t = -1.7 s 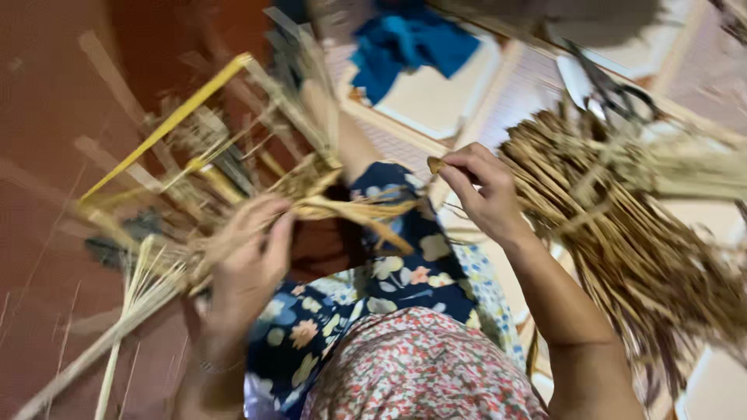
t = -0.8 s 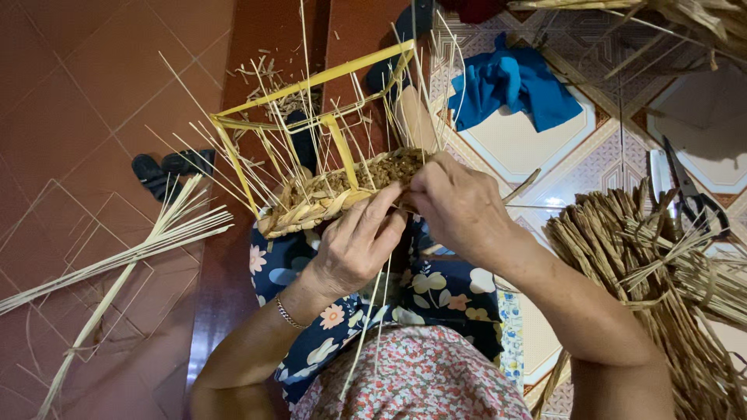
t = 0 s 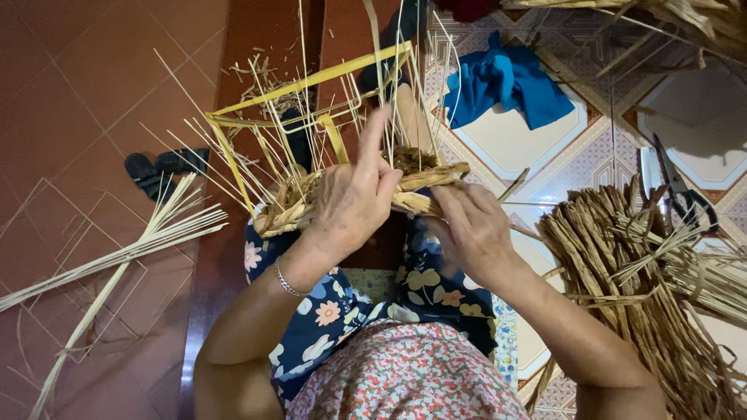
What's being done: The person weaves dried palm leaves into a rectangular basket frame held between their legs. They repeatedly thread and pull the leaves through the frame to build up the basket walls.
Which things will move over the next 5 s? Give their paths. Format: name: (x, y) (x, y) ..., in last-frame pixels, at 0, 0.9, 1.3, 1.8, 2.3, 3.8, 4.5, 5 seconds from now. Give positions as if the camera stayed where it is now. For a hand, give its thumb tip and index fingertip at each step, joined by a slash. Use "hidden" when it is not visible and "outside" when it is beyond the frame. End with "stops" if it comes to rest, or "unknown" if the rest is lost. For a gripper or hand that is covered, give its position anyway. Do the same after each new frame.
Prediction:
rectangular basket frame with woven base: (324, 149) (337, 154) (335, 158) (346, 151) (344, 148) (338, 124) (263, 68) (270, 54)
dried palm leaf strand: (432, 177) (452, 189) (582, 160) (462, 171) (436, 178) hidden hidden outside
left hand: (394, 171)/(382, 112) (414, 191)/(435, 171) (435, 206)/(428, 187) (433, 201)/(431, 190) (434, 160)/(424, 155) (439, 137)/(433, 124) (362, 35)/outside (393, 37)/(387, 51)
right hand: (427, 222)/(434, 188) (475, 201)/(471, 192) (466, 174)/(470, 168) (451, 181)/(459, 163) (448, 179)/(458, 186) (464, 123)/(475, 122) (375, 32)/(377, 26) (390, 18)/outside

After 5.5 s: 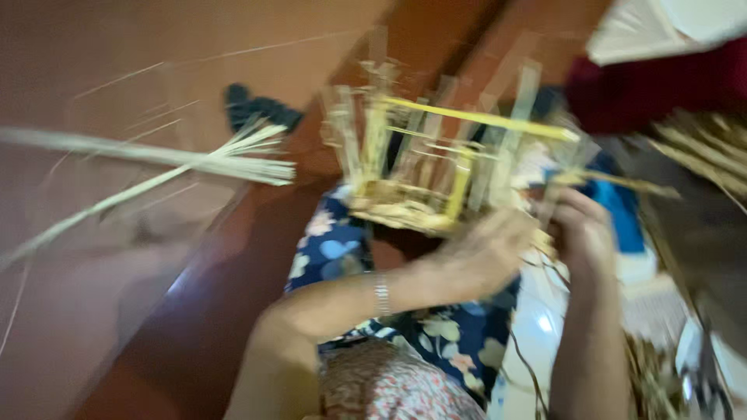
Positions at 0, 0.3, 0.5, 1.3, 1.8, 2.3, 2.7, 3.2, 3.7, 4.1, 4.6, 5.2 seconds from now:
rectangular basket frame with woven base: (449, 177) (454, 210) (467, 214) (459, 213) (475, 229) (468, 241) (469, 271) (456, 282) (444, 268) (452, 281) (434, 276) (421, 279)
dried palm leaf strand: (589, 178) (572, 206) (538, 179) (551, 202) (490, 203) (584, 300) (615, 356) (413, 297) (410, 310) (399, 287) (395, 325) (457, 388)
left hand: (508, 254)/(527, 228) (531, 286)/(544, 250) (536, 296)/(558, 259) (545, 173)/(538, 179) (541, 307)/(554, 272) (536, 316)/(553, 293) (538, 335)/(549, 303) (497, 313)/(504, 330) (475, 321)/(471, 336) (442, 293)/(448, 315) (460, 335)/(461, 351) (485, 334)/(495, 314)
right hand: (548, 208)/(541, 198) (565, 240)/(556, 223) (549, 224)/(535, 225) (577, 240)/(568, 245) (598, 255)/(570, 272) (680, 313)/(672, 313) outside/(704, 330) (484, 337)/(474, 344) (527, 317)/(521, 307) (530, 315)/(528, 302) (502, 305)/(501, 309) (494, 309)/(486, 302)

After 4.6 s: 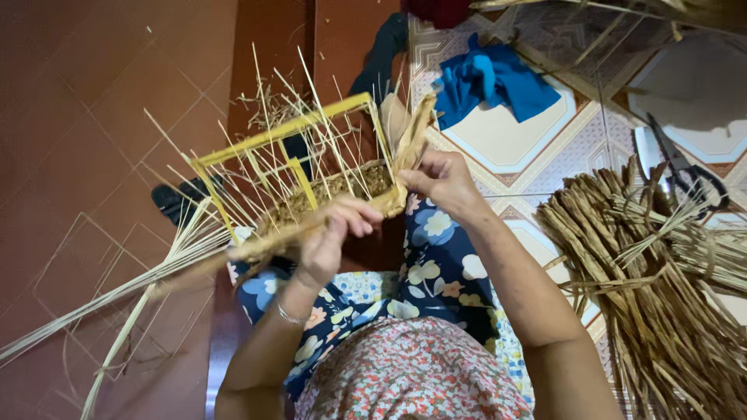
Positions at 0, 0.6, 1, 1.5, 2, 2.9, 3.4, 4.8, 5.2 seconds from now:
rectangular basket frame with woven base: (303, 184) (302, 196) (302, 192) (305, 195) (307, 204) (282, 219) (294, 211) (354, 167) (342, 172)
dried palm leaf strand: (268, 243) (376, 265) (365, 253) (377, 270) (352, 289) (342, 330) (344, 324) hidden hidden
left hand: (337, 214)/(358, 230) (368, 201)/(368, 178) (383, 171)/(381, 145) (373, 237)/(385, 224) (222, 293)/(213, 290) (339, 271)/(324, 232) (350, 242)/(353, 236) (382, 225)/(358, 189) (361, 238)/(330, 198)
right hand: (400, 175)/(405, 179) (397, 183)/(391, 183) (396, 185)/(385, 190) (394, 184)/(402, 173) (392, 194)/(408, 192) (387, 230)/(378, 218) (384, 217)/(375, 206) (343, 235)/(344, 223) (339, 236)/(340, 220)

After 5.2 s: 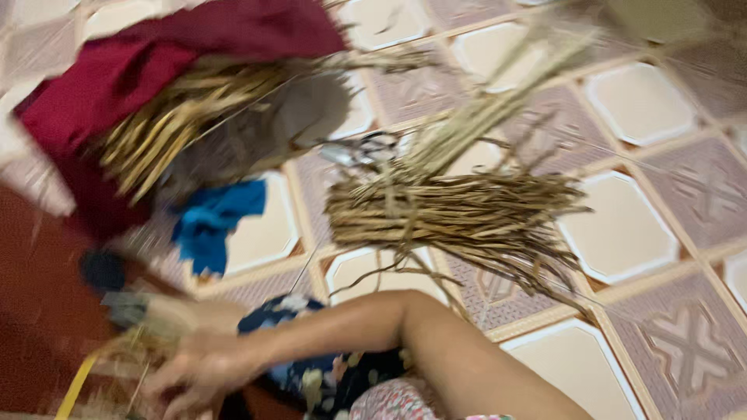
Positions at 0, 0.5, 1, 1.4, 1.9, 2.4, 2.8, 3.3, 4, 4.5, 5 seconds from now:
rectangular basket frame with woven base: (123, 379) outside outside outside outside outside outside outside outside outside outside
left hand: (211, 392)/(161, 403) outside outside outside outside outside outside (124, 403)/(130, 398) outside outside outside
right hand: (166, 419)/(152, 410) (184, 382)/(169, 379) outside (161, 370)/(169, 363) (151, 372)/(127, 348) (169, 411)/outside (159, 387)/(154, 383) (166, 377)/(157, 377) (165, 404)/(164, 392) (151, 397)/(125, 378) outside

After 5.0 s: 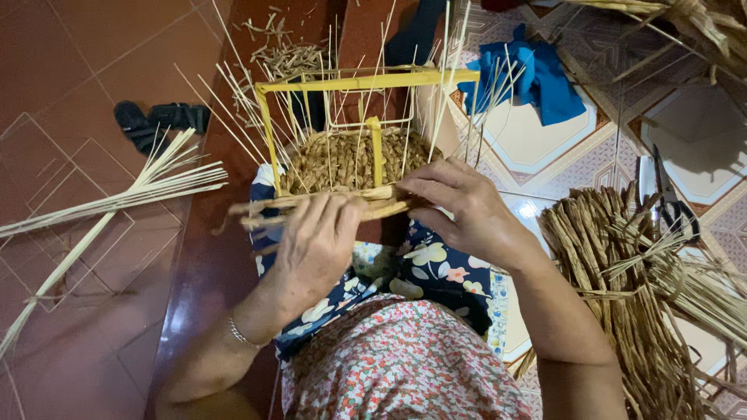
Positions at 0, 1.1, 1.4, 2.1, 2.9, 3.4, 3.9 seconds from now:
rectangular basket frame with woven base: (366, 145) (371, 140) (374, 144) (365, 152) (395, 159) (395, 159) (367, 147)
dried palm leaf strand: hidden hidden hidden hidden (585, 307) (414, 264) (327, 199)
left hand: (355, 214)/(358, 197) (353, 167)/(378, 181) (384, 221)/(374, 174) (327, 217)/(322, 212) (342, 231)/(338, 227) (393, 266)/(401, 262) unknown
right hand: (417, 211)/(406, 185) (421, 184)/(422, 172) (412, 199)/(406, 185) (455, 211)/(468, 198) (571, 250)/(575, 247) (448, 273)/(447, 261) (414, 193)/(417, 178)

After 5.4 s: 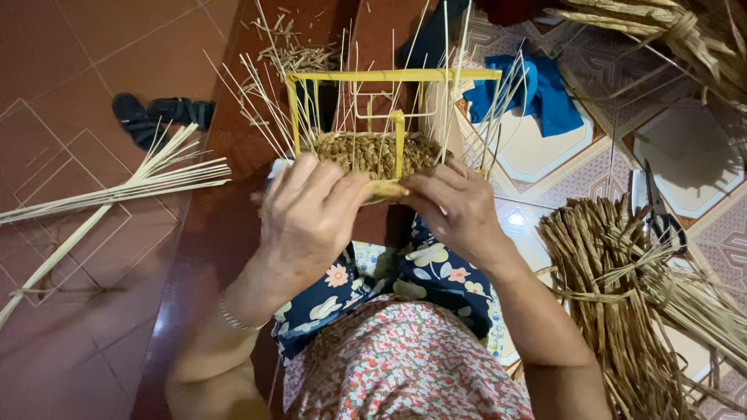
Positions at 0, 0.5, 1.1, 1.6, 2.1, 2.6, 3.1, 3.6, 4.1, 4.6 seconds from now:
rectangular basket frame with woven base: (388, 140) (390, 136) (396, 140) (407, 135) (403, 133) (408, 131) (382, 123) (386, 127) (394, 129) (392, 126)
dried palm leaf strand: (383, 188) (371, 98) (428, 123) (467, 111) (432, 124) (357, 175) (295, 175) (310, 179) hidden hidden
left hand: (365, 194)/(361, 178) (380, 174)/(386, 156) (384, 160)/(385, 162) (382, 185)/(397, 143) (373, 187)/(388, 178) (306, 154)/(321, 150) (324, 226)/(310, 204) (320, 222)/(324, 192) (366, 178)/(368, 153) (346, 162)/(361, 169)
right hand: (408, 197)/(409, 180) (417, 159)/(422, 146) (413, 162)/(419, 156) (427, 154)/(428, 147) (404, 153)/(415, 150) (412, 153)/(422, 153) (384, 155)/(378, 146) (388, 191)/(378, 168) (402, 169)/(407, 167) (394, 163)/(397, 157)

